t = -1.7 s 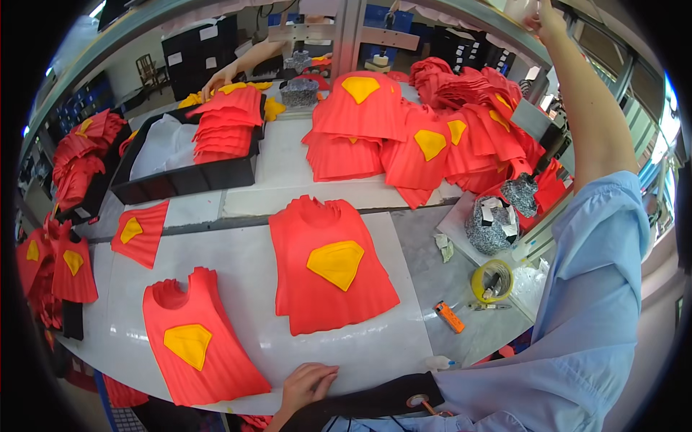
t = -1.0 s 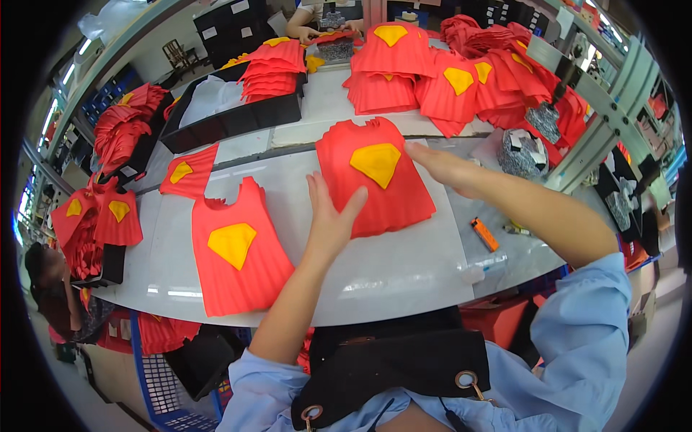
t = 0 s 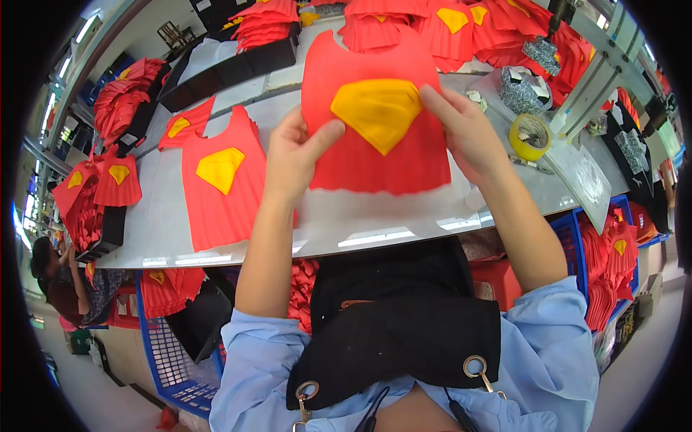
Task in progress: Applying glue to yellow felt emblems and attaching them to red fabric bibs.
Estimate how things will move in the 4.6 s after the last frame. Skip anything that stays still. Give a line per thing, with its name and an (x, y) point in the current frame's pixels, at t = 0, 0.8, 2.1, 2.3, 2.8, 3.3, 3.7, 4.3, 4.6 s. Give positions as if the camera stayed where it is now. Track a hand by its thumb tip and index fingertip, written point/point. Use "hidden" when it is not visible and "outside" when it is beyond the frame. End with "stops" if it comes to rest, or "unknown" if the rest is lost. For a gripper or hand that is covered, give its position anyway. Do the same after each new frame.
red bib with yellow emblem: (375, 121) (415, 235) (396, 243) (397, 234) (388, 228) (372, 222) (391, 225) (390, 227) (390, 236)
white glue bottle with blue tip: (474, 200) (474, 200) (474, 200) (474, 200) (474, 200) (474, 200) (474, 200) (431, 197) (402, 203)
left hand: (341, 128)/(335, 104) (401, 258)/(384, 227) (381, 257)/(384, 246) (377, 241)/(373, 232) (374, 230)/(369, 218) (371, 234)/(368, 227) (374, 226)/(368, 215) stops
right hand: (424, 96)/(413, 91) (410, 278)/(408, 255) (424, 244)/(415, 233) (418, 236)/(415, 229) (412, 219)/(413, 200) (373, 233)/(381, 210) (491, 197)/(509, 172) (422, 206)/(416, 185) (383, 205)/(385, 198)

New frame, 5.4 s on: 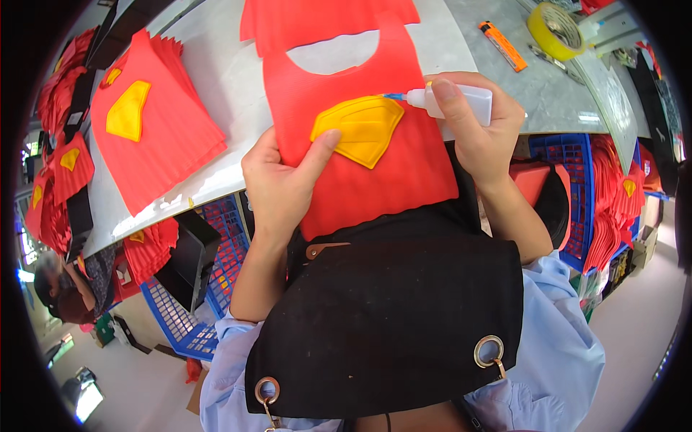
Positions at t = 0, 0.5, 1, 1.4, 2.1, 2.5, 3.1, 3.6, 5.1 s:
red bib with yellow emblem: (357, 135) (351, 131) (347, 127) (361, 130) (135, 125) (144, 120) (142, 120) (139, 126) (295, 153)
white glue bottle with blue tip: (454, 103) (474, 140) (516, 78) (513, 83) stops
left hand: (335, 133)/(321, 119) (329, 131)/(315, 116) (326, 141)/(312, 123) (331, 145)/(317, 122) (97, 127)/(94, 111) (109, 117)/(85, 121) (100, 106)/(71, 110) (106, 131)/(95, 136) (247, 181)/(252, 161)
right hand: (437, 86)/(432, 81) (465, 132)/(467, 111) (507, 89)/(529, 62) (407, 128)/(404, 80) (542, 364)/(541, 327) (555, 414)/(548, 377) (547, 411)/(534, 381) (190, 85)/(188, 77) (310, 142)/(300, 128)

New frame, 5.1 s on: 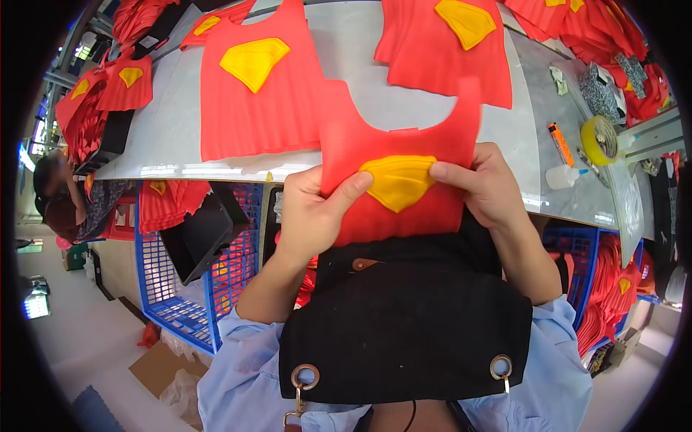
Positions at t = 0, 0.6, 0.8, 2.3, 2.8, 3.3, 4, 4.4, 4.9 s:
red bib with yellow emblem: (398, 175) (403, 186) (404, 179) (403, 183) (400, 183) (399, 182) (398, 181) (262, 82) (260, 79)
left hand: (370, 180)/(373, 167) (379, 178)/(381, 167) (382, 178)/(381, 167) (392, 178)/(388, 167) (391, 176)/(387, 165) (390, 176)/(384, 164) (382, 186)/(371, 150) (218, 68)/(209, 48) (222, 59)/(201, 43)
right hand: (434, 172)/(424, 158) (444, 177)/(432, 151) (440, 174)/(435, 147) (441, 179)/(445, 165) (441, 181)/(448, 169) (441, 182)/(447, 171) (440, 192)/(454, 135) (326, 97)/(336, 25) (310, 82)/(332, 26)

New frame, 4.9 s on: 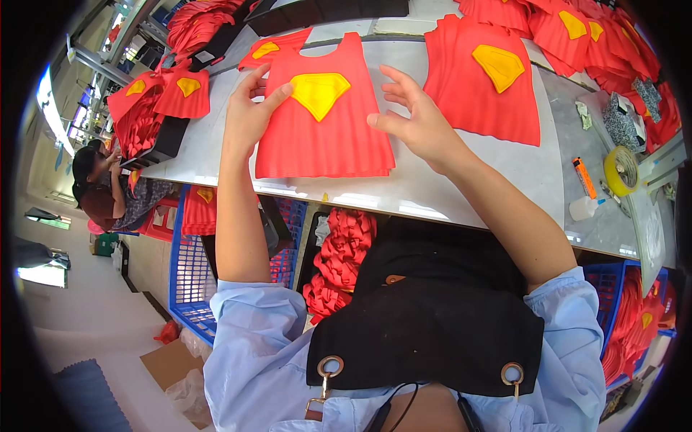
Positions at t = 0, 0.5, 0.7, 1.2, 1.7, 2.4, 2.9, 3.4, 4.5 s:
red bib with yellow emblem: (322, 110) (323, 112) (323, 112) (323, 112) (319, 113) (234, 121) (220, 122) stops
red bib with yellow emblem: (492, 81) (492, 81) (492, 81) (492, 81) (492, 81) (492, 81) (492, 81) (492, 81) (506, 210)
stack of red bibs: (327, 127) (327, 127) (327, 127) (327, 127) (319, 126) (239, 129) (230, 123) stops
left hand: (290, 88)/(268, 70) (235, 104)/(271, 115) (248, 96)/(279, 113) (248, 102)/(261, 97) (250, 99)/(278, 112) (177, 114)/(221, 120) (158, 125)/(184, 124) (431, 62)/(418, 48) (501, 187)/(463, 98)
right hand: (369, 119)/(386, 70) (389, 72)/(364, 93) (386, 72)/(356, 90) (384, 65)/(382, 75) (381, 63)/(365, 100) (273, 72)/(258, 104) (247, 89)/(245, 98) (514, 69)/(547, 55) (534, 230)/(528, 200)

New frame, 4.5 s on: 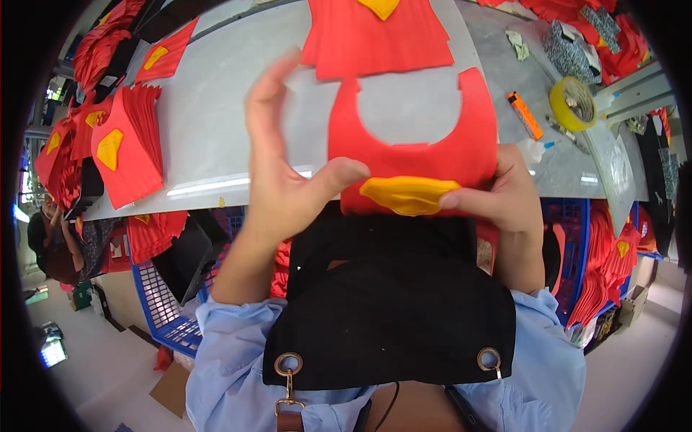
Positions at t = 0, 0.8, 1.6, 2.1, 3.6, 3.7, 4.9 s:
red bib with yellow emblem: (413, 178) (376, 239) (378, 205) (380, 183) (382, 233) (382, 233) (394, 182)
left hand: (376, 168)/(300, 59) (376, 204)/(374, 211) (336, 221)/(346, 193) (339, 197)/(336, 174) (395, 210)/(382, 234) (393, 216)/(375, 234) (355, 199)/(347, 174)
right hand: (450, 204)/(441, 163) (394, 253)/(383, 235) (407, 216)/(396, 195) (402, 193)/(403, 181) (393, 249)/(387, 227) (391, 248)/(386, 226) (411, 192)/(408, 173)

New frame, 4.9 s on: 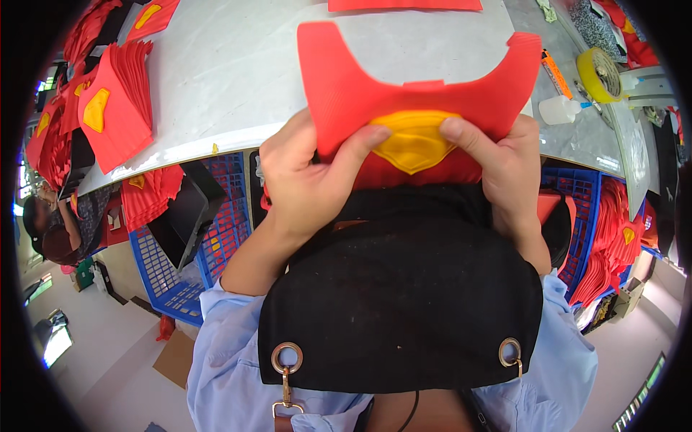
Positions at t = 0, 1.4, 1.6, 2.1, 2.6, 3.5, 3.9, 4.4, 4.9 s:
red bib with yellow emblem: (415, 124) (422, 116) (424, 117) (422, 121) (430, 109) (410, 117) (411, 117) (412, 120) (412, 124)
white glue bottle with blue tip: (559, 109) (559, 109) (559, 109) (559, 109) (559, 109) (559, 109) (559, 109) (559, 109) (505, 127)
left hand: (375, 133)/(366, 104) (389, 117)/(388, 88) (392, 113)/(395, 89) (387, 104)/(398, 83) (399, 124)/(399, 81) (388, 115)/(372, 76) (390, 121)/(373, 78) (390, 117)/(374, 90) (393, 123)/(375, 96)
right hand: (442, 128)/(438, 109) (452, 117)/(450, 93) (452, 118)/(449, 96) (456, 124)/(449, 96) (464, 108)/(456, 92) (450, 117)/(443, 90) (448, 120)/(448, 89) (557, 128)/(606, 123) (489, 129)/(497, 76)

